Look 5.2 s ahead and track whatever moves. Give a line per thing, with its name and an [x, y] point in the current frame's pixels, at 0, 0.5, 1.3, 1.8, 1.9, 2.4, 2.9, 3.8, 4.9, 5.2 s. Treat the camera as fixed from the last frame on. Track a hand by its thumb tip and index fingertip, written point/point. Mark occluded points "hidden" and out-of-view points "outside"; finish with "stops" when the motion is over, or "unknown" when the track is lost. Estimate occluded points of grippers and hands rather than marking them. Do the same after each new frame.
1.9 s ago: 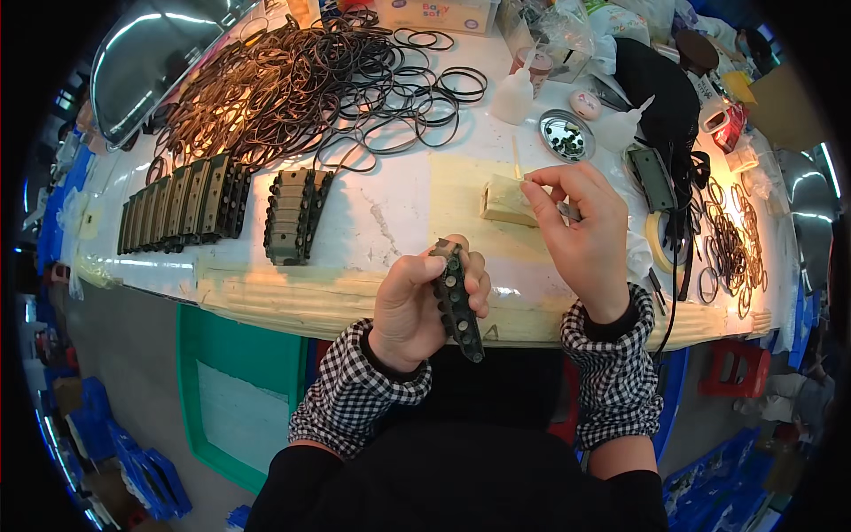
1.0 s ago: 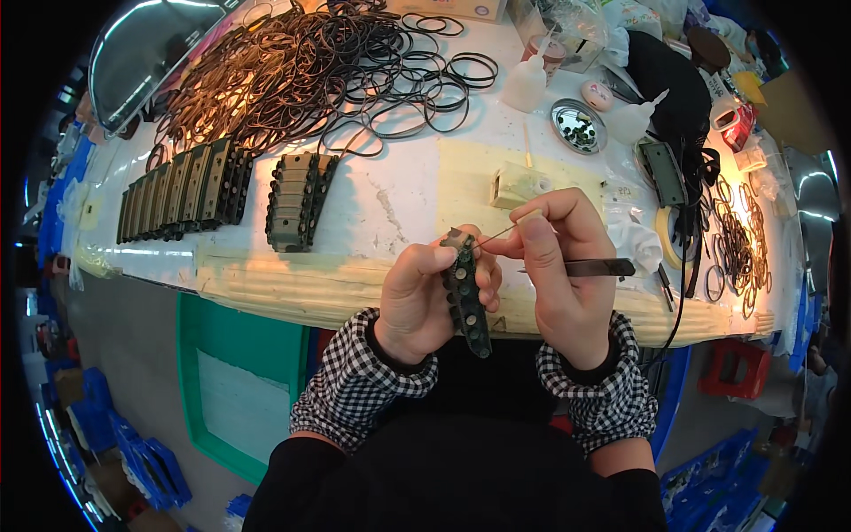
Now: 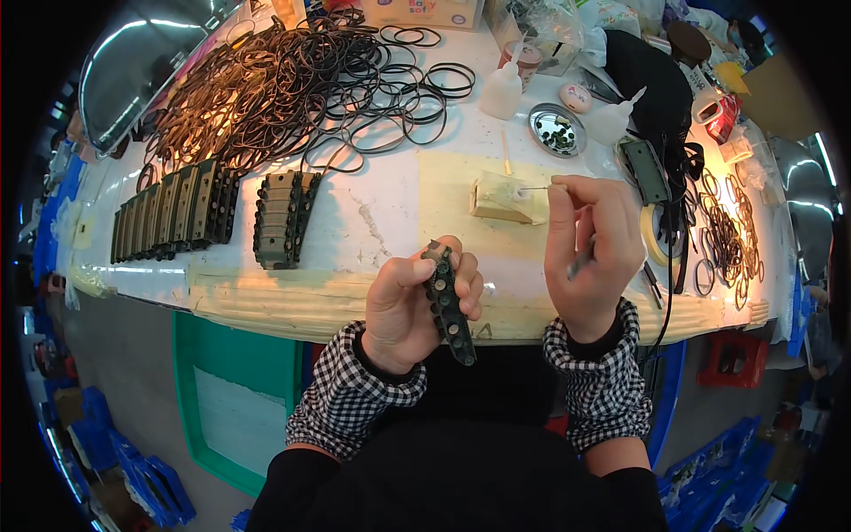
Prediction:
green toy tank chassis: [448, 303] [449, 303] [445, 301] [434, 285] [437, 290] [442, 294] [434, 291] [405, 285] [407, 308] [401, 298]
metal tweezers: [581, 261] [565, 285] [587, 270] [597, 277] [588, 301] [562, 324] [602, 281] [566, 297] [542, 313] [515, 317]
thin glue applicator needle: [544, 188] [484, 246] [515, 225] [546, 206] [521, 252] [503, 273] [532, 224] [521, 194] stops
left hand: [422, 258]/[446, 264] [416, 261]/[456, 255] [421, 263]/[450, 262] [454, 293]/[429, 262] [458, 294]/[433, 265] [465, 296]/[437, 266] [459, 296]/[428, 267] [430, 292]/[395, 259] [361, 273]/[393, 253] [358, 264]/[386, 239]
right hand: [559, 192]/[565, 187] [506, 236]/[498, 233] [542, 209]/[537, 205] [554, 206]/[562, 197] [532, 244]/[536, 235] [499, 267]/[509, 257] [552, 215]/[554, 211] [505, 251]/[513, 230] [465, 283]/[464, 283] [443, 313]/[462, 307]

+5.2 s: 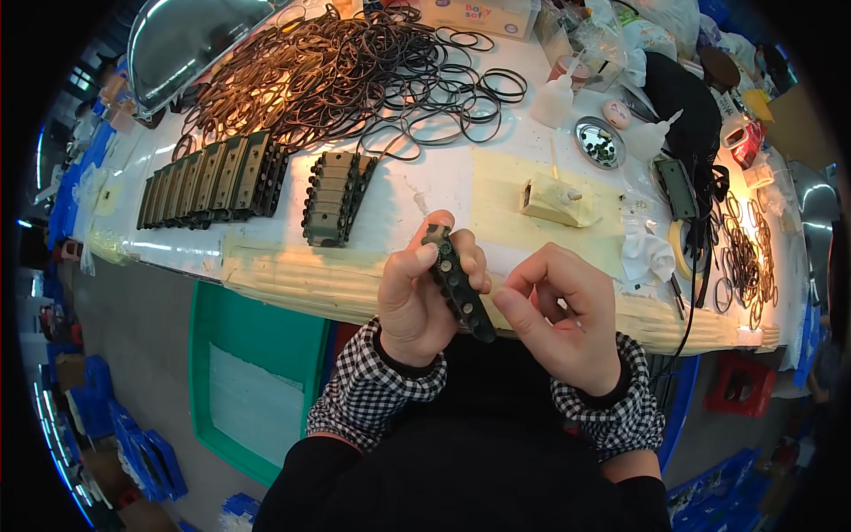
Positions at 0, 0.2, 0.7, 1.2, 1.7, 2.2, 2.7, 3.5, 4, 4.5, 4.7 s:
green toy tank chassis: [457, 283] [451, 275] [411, 251] [429, 257] [426, 259] [423, 257] [403, 309] [425, 336] [449, 343] [443, 318] [456, 311]
metal tweezers: [564, 309] [523, 355] [515, 364] [331, 87] [348, 75] [368, 62] [575, 181] [622, 244] [625, 251] [629, 267] [645, 264]
black rubber track loop: hidden hidden hidden hidden hidden hidden [483, 215] [519, 276] [529, 288] [532, 258] [559, 247]
left hand: [420, 245]/[447, 225] [408, 237]/[436, 214] [372, 217]/[392, 198] [412, 236]/[420, 214] [416, 242]/[422, 218] [406, 238]/[415, 211] [350, 275]/[442, 216] [352, 302]/[466, 219] [383, 318]/[494, 236] [387, 281]/[476, 208] [409, 265]/[485, 213]
right hand: [498, 301]/[515, 297] [468, 337]/[496, 315] [472, 334]/[501, 299] [345, 67]/[342, 64] [324, 78]/[324, 77] [394, 44]/[359, 24] [522, 186]/[523, 178] [558, 262]/[532, 243] [566, 257]/[535, 248] [579, 271]/[558, 275] [593, 251]/[565, 243]

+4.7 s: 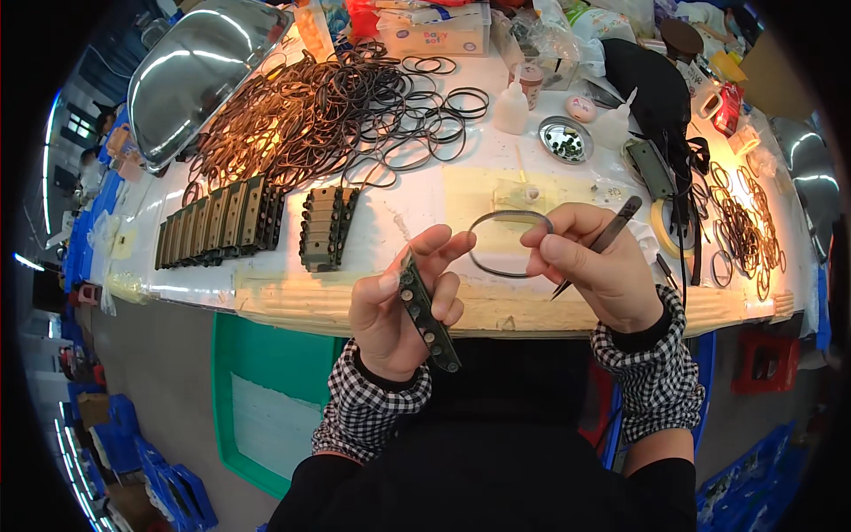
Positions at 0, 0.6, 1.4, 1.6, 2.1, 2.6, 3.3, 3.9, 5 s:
green toy tank chassis: [425, 314] [427, 300] [426, 302] [425, 291] [423, 281] [432, 286] [438, 269] [435, 266] [454, 274]
metal tweezers: [600, 245] [601, 238] [592, 243] [589, 247] [539, 279] [543, 282] [518, 305] [513, 329] [542, 255]
black rubber track loop: [511, 243] [529, 218] [521, 228] [516, 231] [488, 246] [473, 251] [487, 231] [493, 254] [460, 244]
left hand: [378, 277]/[444, 225] [391, 266]/[424, 243] [401, 272]/[414, 268] [412, 273]/[419, 263] [443, 282]/[430, 262] [453, 285]/[440, 271] [440, 278]/[442, 239] [420, 247]/[431, 223] [471, 290]/[443, 235]
right hand: [541, 241]/[520, 239] [554, 224]/[533, 216] [545, 231]/[526, 226] [540, 240]/[522, 230] [472, 275]/[465, 258] [473, 284]/[469, 271] [466, 277]/[481, 261] [474, 302]/[484, 282] [470, 263]/[469, 255]

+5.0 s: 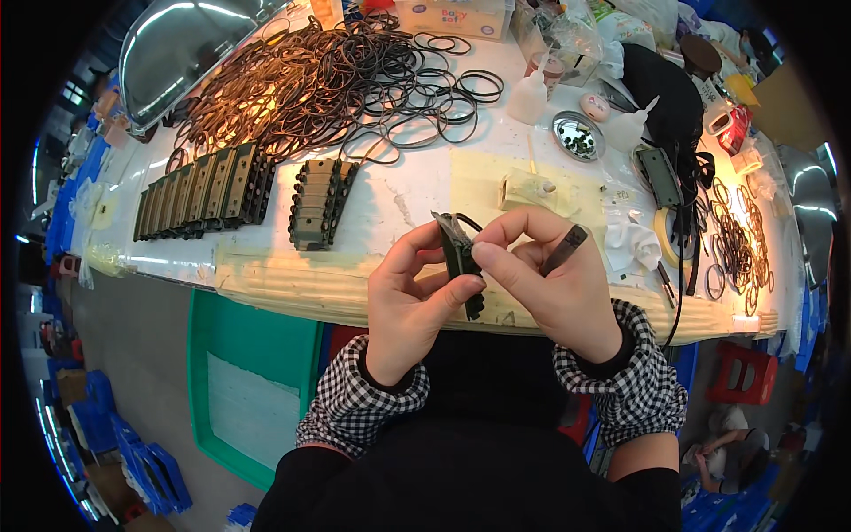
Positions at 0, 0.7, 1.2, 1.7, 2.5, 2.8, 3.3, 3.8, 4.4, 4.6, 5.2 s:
green toy tank chassis: [460, 263] [456, 262] [456, 258] [458, 254] [476, 296] [478, 293] [460, 251] [467, 257] [476, 288] [481, 283] [483, 289]
metal tweezers: [560, 253] [548, 265] [547, 260] [540, 257] [551, 265] [556, 265] [545, 258] [538, 256] [570, 273] [569, 276] [568, 304]
black rubber track loop: [473, 233] [481, 236] [483, 236] [492, 236] [514, 273] [517, 269] [489, 225] [503, 232] [519, 276] [509, 276] [512, 293]
left hand: [477, 282]/[451, 220] [475, 277]/[447, 219] [483, 276]/[448, 217] [479, 270]/[453, 212] [466, 287]/[490, 259] [474, 289]/[488, 254] [486, 277]/[440, 207] [490, 280]/[457, 210] [469, 266]/[495, 242] [473, 262]/[502, 249] [473, 266]/[505, 260]
right hand: [484, 254]/[481, 245] [481, 263]/[485, 253] [486, 258]/[493, 257] [484, 262]/[494, 260] [502, 237]/[504, 230] [503, 231]/[512, 213] [497, 252]/[506, 243] [505, 265]/[514, 252] [513, 240]/[503, 225] [513, 251]/[511, 236] [519, 265]/[518, 255]

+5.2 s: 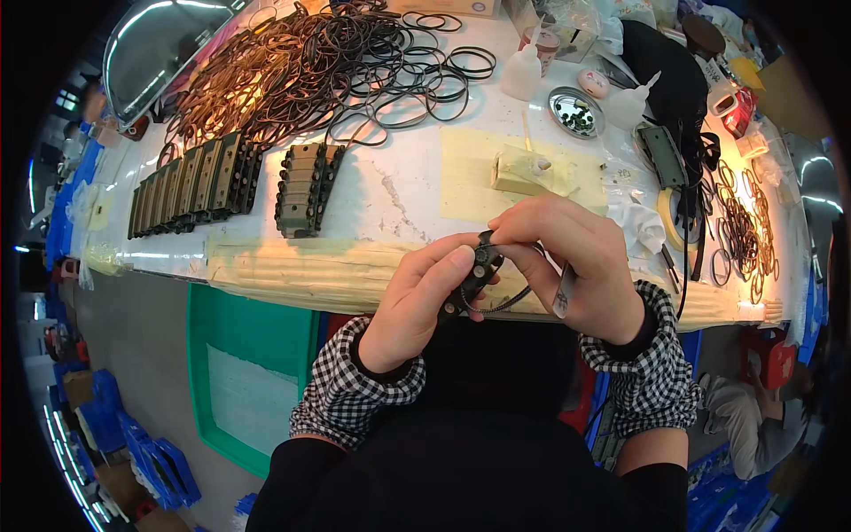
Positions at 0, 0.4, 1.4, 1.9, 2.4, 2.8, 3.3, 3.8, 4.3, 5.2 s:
green toy tank chassis: [475, 273] [475, 274] [485, 270] [488, 269] [477, 266] [459, 234] [453, 235] [454, 228] [465, 261] [485, 260]
metal tweezers: [565, 289] [542, 309] [541, 301] [550, 305] [552, 285] [502, 335] [493, 335] [479, 341] [569, 287] [521, 323]
black rubber track loop: [505, 277] [502, 279] [509, 282] [512, 281] [510, 267] [488, 223] [477, 229] [472, 222] [491, 259] [499, 274]
left hand: [463, 249]/[498, 242] [466, 258]/[498, 248] [476, 263]/[502, 249] [477, 266]/[500, 246] [476, 252]/[494, 229] [476, 234]/[469, 202] [459, 234]/[448, 182] [456, 232]/[450, 183] [482, 249]/[470, 182] [494, 267]/[503, 222]
right hand: [511, 247]/[509, 236] [506, 261]/[504, 248] [520, 274]/[507, 243] [525, 278]/[516, 250] [514, 245]/[517, 224] [474, 287]/[482, 271] [469, 289]/[476, 278] [472, 293]/[475, 286] [505, 236]/[508, 206] [521, 267]/[508, 245]

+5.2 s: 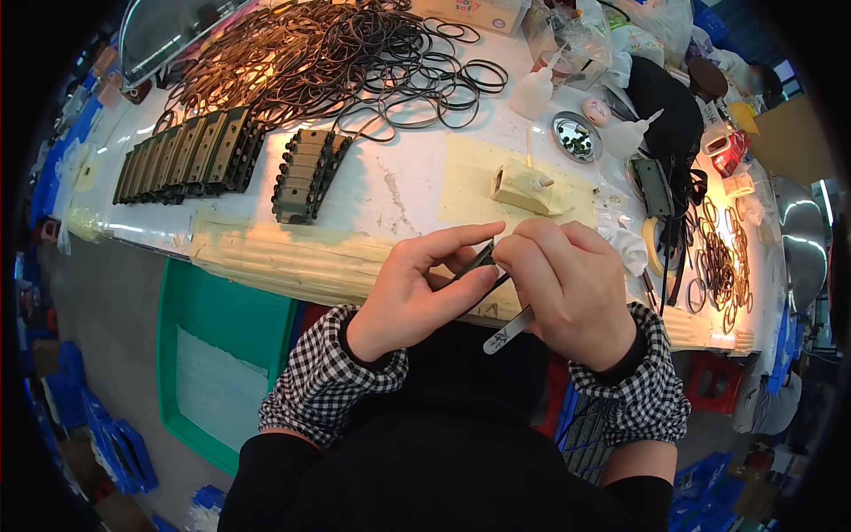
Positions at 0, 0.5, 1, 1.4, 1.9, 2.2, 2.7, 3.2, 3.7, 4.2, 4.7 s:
green toy tank chassis: [480, 266] [477, 269] [474, 272] [473, 273] [474, 269] [466, 264] [460, 264] [460, 266] [464, 263] [469, 265] [473, 275]
metal tweezers: [512, 329] [541, 313] [534, 322] [520, 329] [548, 316] [595, 329] [535, 341] [511, 352] [612, 374] [502, 301] [508, 306]
black rubber track loop: [493, 281] [487, 288] [482, 286] [490, 283] [492, 283] [495, 272] [498, 257] [496, 256] [495, 272] [491, 280] [492, 284]
left hand: [489, 273]/[501, 231] [481, 277]/[496, 234] [470, 276]/[492, 234] [481, 287]/[498, 241] [481, 283]/[497, 238] [482, 277]/[494, 220] [479, 273]/[487, 219] [481, 273]/[482, 227] [485, 274]/[494, 228] [474, 276]/[487, 228] [483, 286]/[502, 246]
right hand: [516, 276]/[508, 253] [510, 267]/[511, 250] [506, 269]/[508, 255] [508, 273]/[501, 259] [508, 267]/[518, 239] [601, 376]/[566, 288] [490, 328]/[495, 288] [487, 314]/[487, 282] [554, 302]/[542, 272] [498, 258]/[494, 245] [503, 271]/[502, 254]

